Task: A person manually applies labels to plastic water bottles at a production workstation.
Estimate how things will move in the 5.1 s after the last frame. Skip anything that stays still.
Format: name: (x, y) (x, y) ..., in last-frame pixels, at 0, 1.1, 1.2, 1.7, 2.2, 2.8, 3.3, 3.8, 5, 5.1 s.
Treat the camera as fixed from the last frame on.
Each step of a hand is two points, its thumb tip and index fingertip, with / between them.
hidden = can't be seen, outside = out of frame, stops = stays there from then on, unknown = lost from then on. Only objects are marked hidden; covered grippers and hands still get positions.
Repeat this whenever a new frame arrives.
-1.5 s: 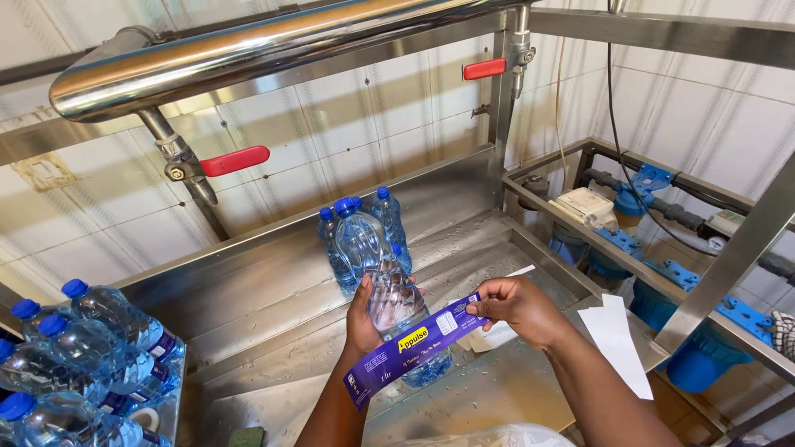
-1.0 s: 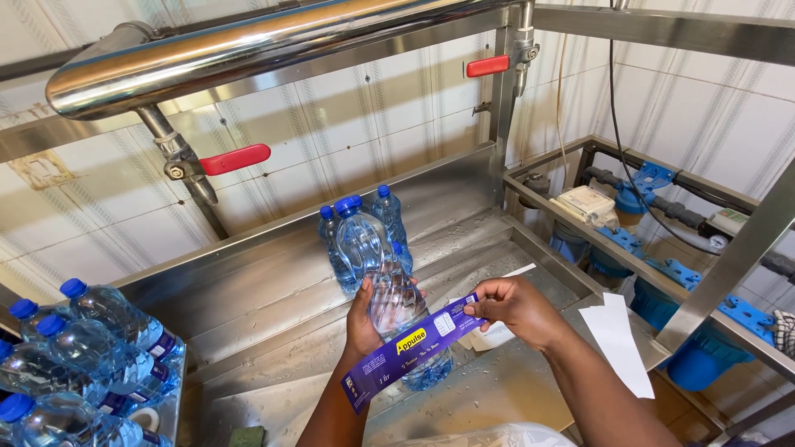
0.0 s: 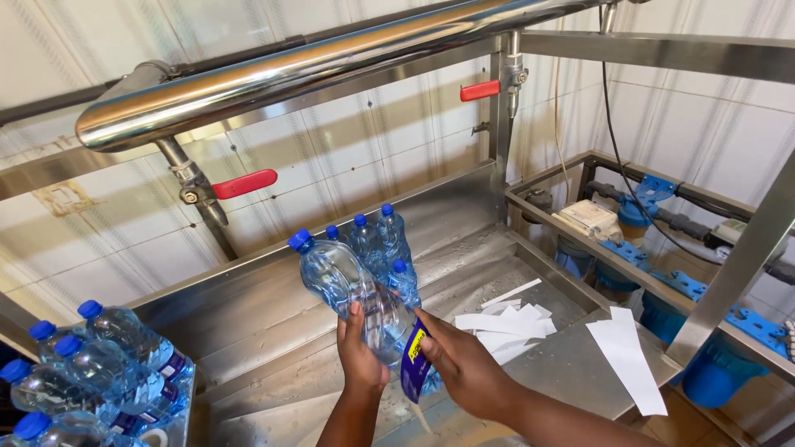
clear water bottle with blue cap: (366, 310) (344, 373) (329, 381) outside outside outside outside stops
purple bottle label: (416, 360) (375, 395) (363, 407) outside outside outside outside stops
left hand: (356, 305)/(362, 287) (345, 340)/(313, 324) (342, 346)/(289, 341) (246, 412)/outside outside outside outside (446, 357)/(451, 349) (473, 359)/(477, 353) (473, 359)/(476, 352)
right hand: (424, 338)/(412, 309) (353, 352)/(352, 340) (345, 351)/(348, 350) (266, 430)/(262, 399) outside outside (300, 444)/(304, 446) (619, 393)/(627, 378) (629, 385)/(641, 390) (640, 378)/(644, 383)

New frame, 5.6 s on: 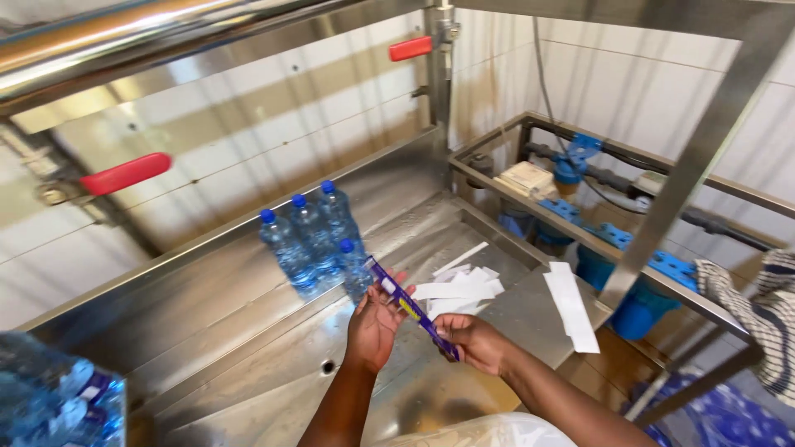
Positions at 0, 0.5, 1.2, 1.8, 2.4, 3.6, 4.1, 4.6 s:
purple bottle label: (410, 307) (387, 323) (373, 317) (381, 307) (406, 332) (410, 306) (371, 325) (393, 315)
white label backing strip: (486, 302) (373, 321) (370, 317) (379, 308) (393, 312) (416, 284) (449, 289) (449, 289)
left hand: (374, 291)/(389, 276) (366, 306)/(364, 299) (359, 311)/(366, 302) (382, 315)/(383, 311) (386, 312)/(387, 311) (381, 304)/(375, 310) (378, 283)/(377, 294) (365, 291)/(342, 287)
right hand: (436, 333)/(436, 335) (378, 304)/(376, 307) (387, 294)/(381, 300) (382, 295)/(381, 271) (384, 298)/(375, 300) (440, 267)/(438, 265) (435, 269)/(441, 257) (417, 294)/(417, 290)

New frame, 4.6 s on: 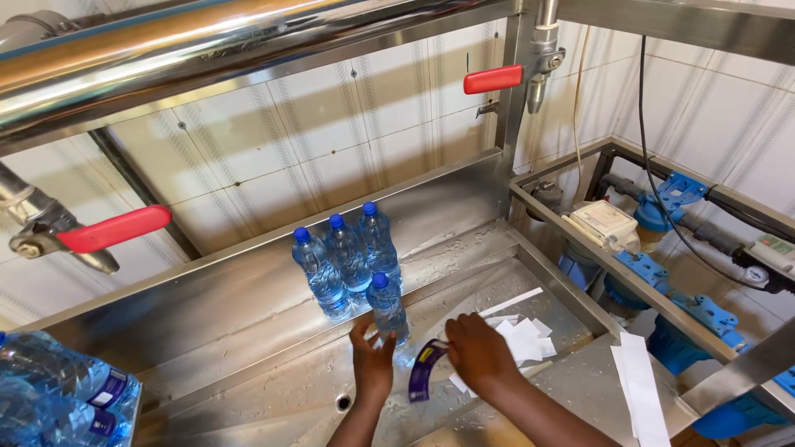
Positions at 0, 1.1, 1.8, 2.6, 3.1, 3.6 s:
clear water bottle with blue cap: (388, 310) (328, 345) (312, 368) (331, 364) (324, 356) (369, 375)
purple bottle label: (424, 369) (395, 412) (345, 425) (347, 427) (391, 398) (410, 427)
left hand: (396, 333)/(372, 322) (294, 327)/(329, 309) (258, 339)/(322, 319) (279, 330)/(342, 312) (298, 327)/(299, 307) (335, 350)/(336, 315)
right hand: (454, 349)/(455, 345) (458, 364)/(459, 365) (418, 367)/(415, 363) (411, 366)/(409, 366) (404, 370)/(383, 349) (381, 363)/(359, 443)

